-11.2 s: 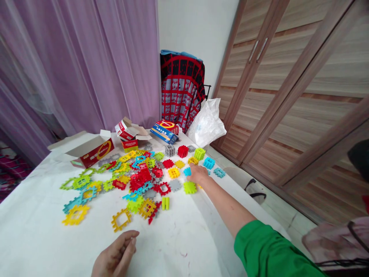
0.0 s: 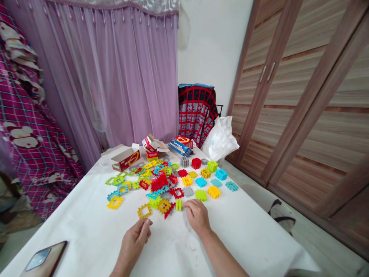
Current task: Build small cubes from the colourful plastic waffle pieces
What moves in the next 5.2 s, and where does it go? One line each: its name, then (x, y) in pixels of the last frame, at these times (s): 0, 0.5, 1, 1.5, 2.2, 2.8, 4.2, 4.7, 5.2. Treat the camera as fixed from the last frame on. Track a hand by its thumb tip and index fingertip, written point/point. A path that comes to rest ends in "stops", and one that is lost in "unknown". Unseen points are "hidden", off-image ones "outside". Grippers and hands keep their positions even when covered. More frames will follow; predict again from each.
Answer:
red waffle piece with window grid: (144, 185) (144, 185) (144, 185) (144, 185) (159, 190) (171, 197) (166, 199) (169, 197) (200, 158)
left hand: (150, 221)/(151, 228) (151, 221)/(151, 228) (151, 221)/(152, 231) (143, 192)/(142, 187) (153, 190)/(150, 190) (166, 198)/(165, 203) (164, 198)/(163, 205) (164, 197)/(165, 205) (157, 195)/(160, 203)
right hand: (190, 207)/(184, 209) (193, 207)/(186, 209) (192, 205)/(186, 208) (192, 192)/(186, 194) (190, 194)/(185, 194) (177, 197)/(175, 194) (172, 205)/(171, 197) (174, 204)/(174, 200) (201, 160)/(204, 160)

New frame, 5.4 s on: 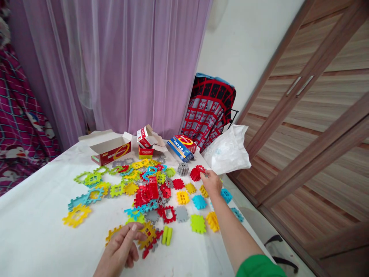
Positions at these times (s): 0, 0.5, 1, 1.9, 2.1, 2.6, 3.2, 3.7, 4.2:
red open-frame waffle piece: hidden hidden hidden (150, 192) (150, 192) (147, 195) (144, 203) (134, 230) (132, 228)
left hand: (138, 223)/(141, 229) (140, 225)/(142, 231) (140, 226)/(143, 231) (118, 215)/(121, 218) (109, 212)/(114, 215) (108, 212)/(114, 215) (116, 213)/(121, 215) (131, 224)/(133, 219) (130, 224)/(128, 220)
right hand: (202, 173)/(204, 173) (201, 174)/(203, 173) (201, 175)/(202, 174) (182, 182)/(179, 182) (159, 191)/(159, 189) (154, 195)/(153, 196) (147, 203)/(142, 205) (149, 226)/(139, 230) (150, 225)/(146, 217)

